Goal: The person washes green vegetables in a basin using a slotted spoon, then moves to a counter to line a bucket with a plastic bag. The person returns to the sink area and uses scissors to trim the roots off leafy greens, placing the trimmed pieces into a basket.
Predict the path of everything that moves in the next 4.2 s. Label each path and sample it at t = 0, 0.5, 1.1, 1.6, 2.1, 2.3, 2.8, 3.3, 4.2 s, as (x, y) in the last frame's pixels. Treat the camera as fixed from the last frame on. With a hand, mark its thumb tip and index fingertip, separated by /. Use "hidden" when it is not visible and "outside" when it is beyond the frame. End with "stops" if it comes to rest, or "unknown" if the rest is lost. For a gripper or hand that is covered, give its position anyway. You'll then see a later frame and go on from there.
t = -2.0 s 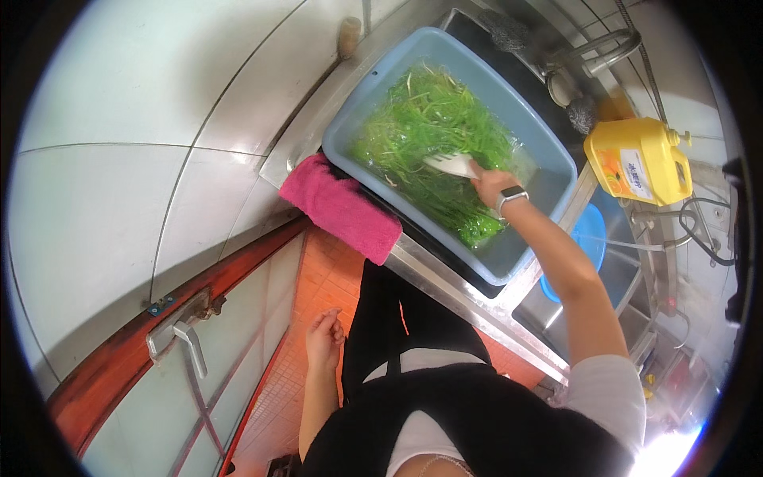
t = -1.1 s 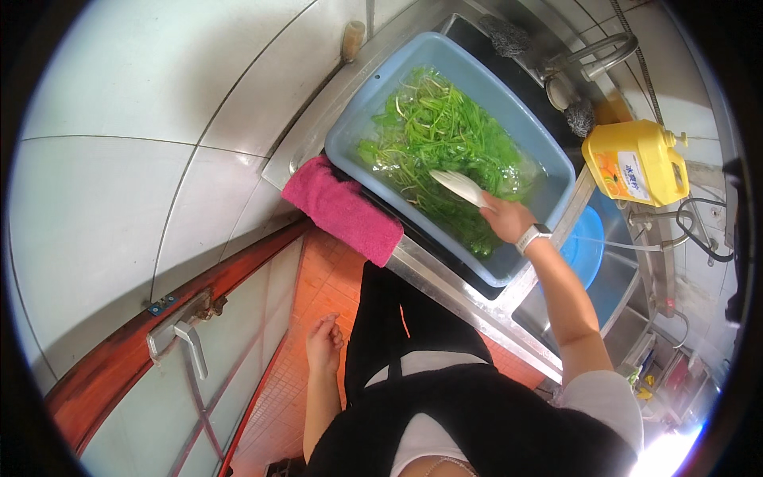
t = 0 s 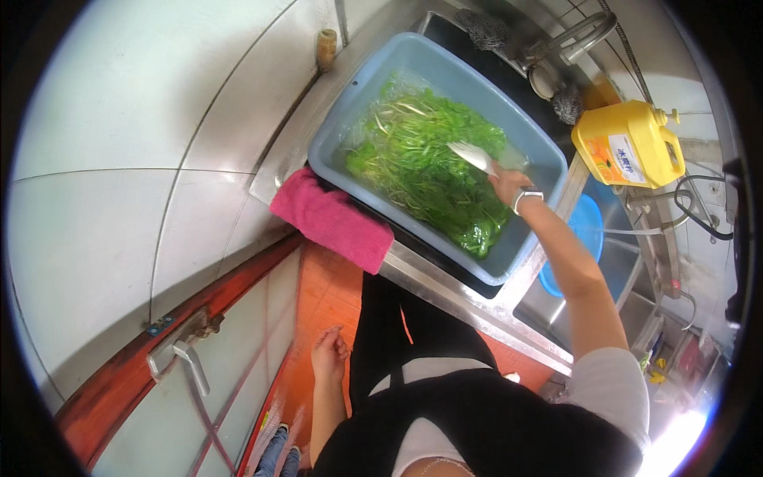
white slotted spoon: (476, 157) (436, 135) (440, 156) (442, 156) (423, 159) (431, 158) (433, 177) (454, 104) (427, 173)
right hand: (490, 178)/(492, 162) (456, 158)/(456, 145) (468, 181)/(463, 161) (462, 168)/(460, 151) (443, 183)/(437, 163) (451, 170)/(450, 156) (463, 195)/(452, 177) (486, 130)/(484, 118) (458, 193)/(453, 176)

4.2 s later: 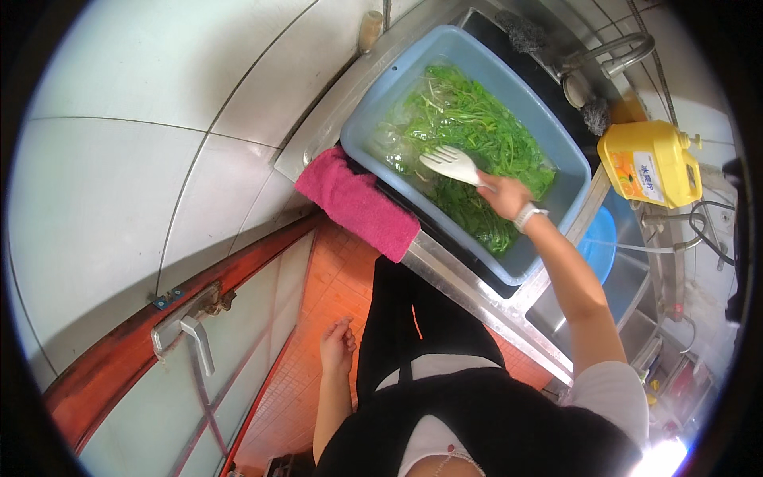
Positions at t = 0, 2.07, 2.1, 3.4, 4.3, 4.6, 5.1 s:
white slotted spoon: (457, 167) (484, 130) (485, 130) (447, 133) (452, 131) (495, 129) (438, 148)
right hand: (485, 190)/(482, 173) (493, 152)/(497, 146) (498, 151)/(502, 145) (460, 156)/(455, 142) (476, 155)/(471, 144) (524, 159)/(522, 144) (457, 174)/(454, 155)

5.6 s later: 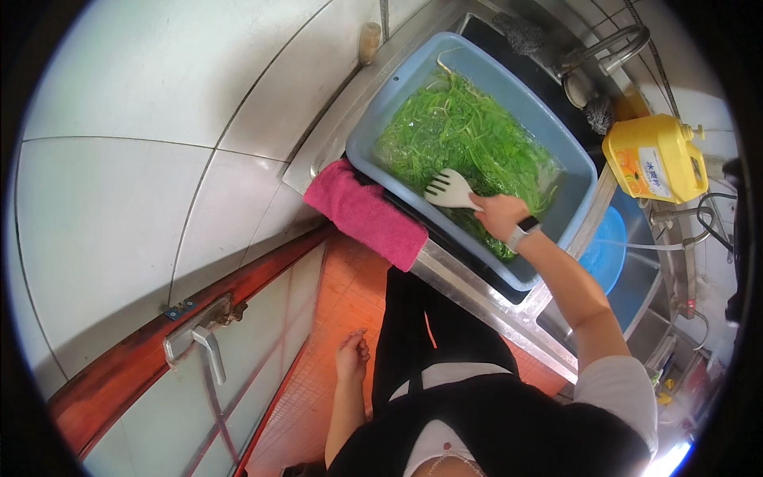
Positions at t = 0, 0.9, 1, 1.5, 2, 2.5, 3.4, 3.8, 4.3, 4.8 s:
white slotted spoon: (453, 192) (499, 187) (520, 224) (529, 177) (523, 131) (503, 189) (488, 126) (472, 147) (490, 116) (456, 125)
right hand: (481, 211)/(474, 193) (528, 208)/(524, 196) (545, 237)/(540, 229) (553, 205)/(549, 191) (543, 157)/(539, 150) (528, 218)/(521, 202) (508, 153)/(507, 144) (488, 176)/(486, 161) (513, 137)/(511, 131) (483, 155)/(481, 140)

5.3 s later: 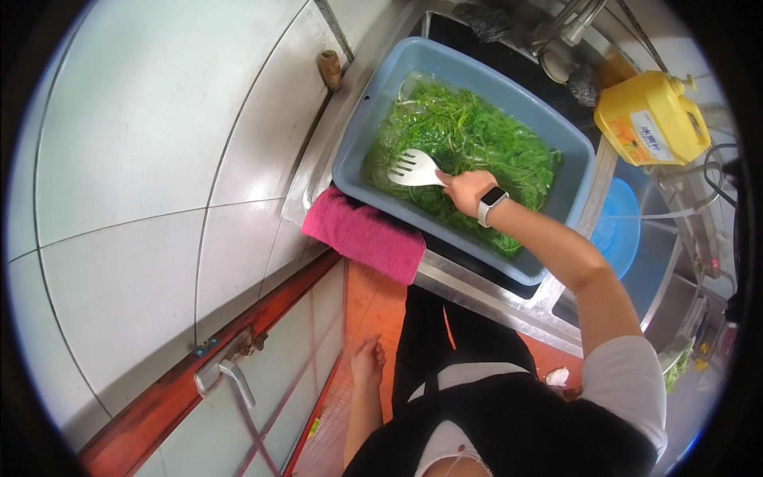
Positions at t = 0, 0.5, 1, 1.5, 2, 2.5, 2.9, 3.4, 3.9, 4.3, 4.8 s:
white slotted spoon: (418, 171) (452, 181) (433, 142) (489, 138) (453, 139) (507, 180) (599, 274) (626, 340) (637, 325) (627, 321) (549, 217)
bunch of thin-stemmed green vegetables: (465, 155) (462, 158) (466, 163) (466, 168) (463, 163) (485, 160) stops
left hand: (375, 337)/(379, 335) (374, 339)/(377, 336) (376, 338)/(379, 334) (380, 333)/(384, 330) (386, 329)/(389, 327) (370, 325)/(374, 326) (500, 230)/(498, 230) (650, 184)/(647, 185) (673, 158)/(671, 161) (636, 244)/(634, 231) (429, 287)/(428, 284)
right hand: (451, 191)/(440, 174) (476, 187)/(467, 176) (457, 154)/(452, 145) (514, 171)/(512, 153) (474, 163)/(473, 153) (517, 223)/(521, 205) (576, 303)/(578, 302) (605, 352)/(604, 352) (620, 345)/(614, 344) (607, 335)/(604, 336) (549, 252)/(551, 232)

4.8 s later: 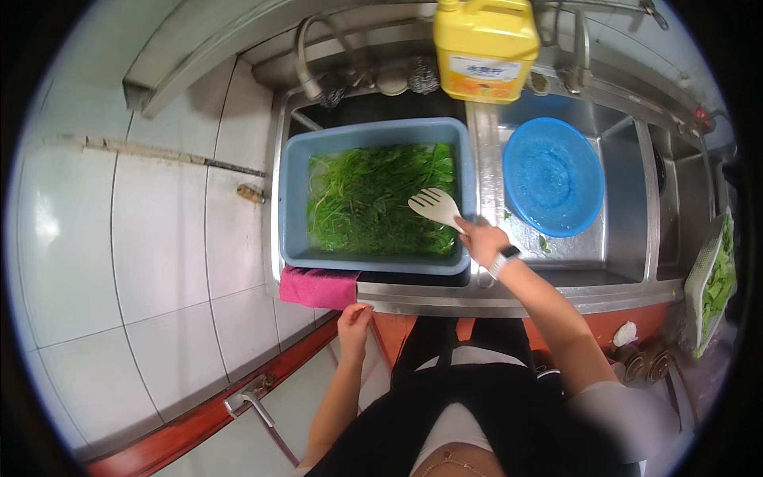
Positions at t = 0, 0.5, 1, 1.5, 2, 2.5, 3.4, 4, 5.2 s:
white slotted spoon: (440, 209) (433, 161) (394, 226) (371, 226) (438, 248) (433, 248) hidden hidden hidden
left hand: (368, 308)/(368, 306) (346, 336)/(347, 335) (346, 338)/(347, 337) (337, 327)/(340, 322) (422, 301)/(428, 298) (404, 275)/(407, 275) (676, 274)/(673, 262) (667, 238)/(666, 229) (728, 278)/(726, 274)
right hand: (465, 236)/(458, 218) (450, 183)/(450, 172) (430, 244)/(419, 232) (402, 255)/(398, 236) (451, 292)/(459, 268) (491, 289)/(500, 274) (612, 414)/(609, 415) (697, 350)/(696, 346) unknown

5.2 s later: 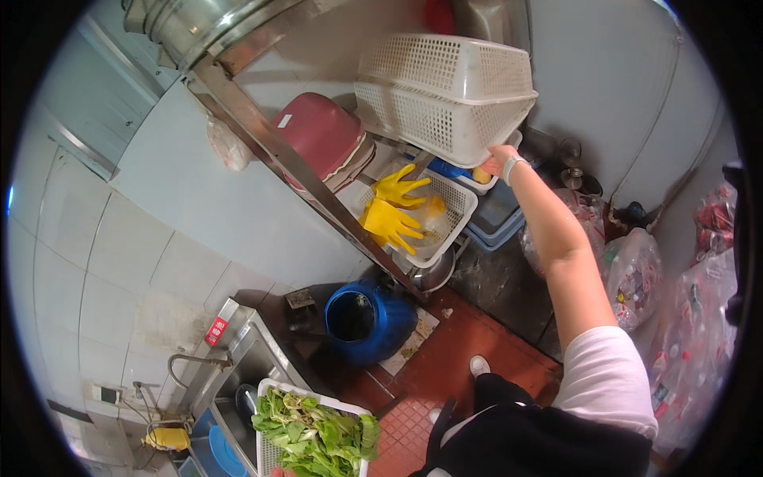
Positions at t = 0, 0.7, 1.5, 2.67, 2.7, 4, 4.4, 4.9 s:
cream plastic basket with square holes: (447, 69) (447, 69) (467, 64) (454, 83) (454, 84) (462, 54) (456, 91) (438, 128)
white slotted plastic basket: (441, 126) (448, 124) (479, 136) (504, 149) (504, 150) (519, 140) (615, 165) (507, 299)
left hand: (290, 470)/(284, 469) (308, 380)/(298, 373) (444, 111)/(432, 103) (461, 162)/(438, 153) (459, 161)/(437, 153) (414, 112)/(418, 111) (456, 164)/(448, 163) (402, 330)/(391, 321)
right hand: (487, 145)/(482, 149) (491, 149)/(488, 154) (517, 105)/(512, 106) (518, 124)/(521, 126) (515, 125)/(520, 129) (585, 141)/(570, 141) (628, 168)/(626, 169) (535, 154)/(533, 128)

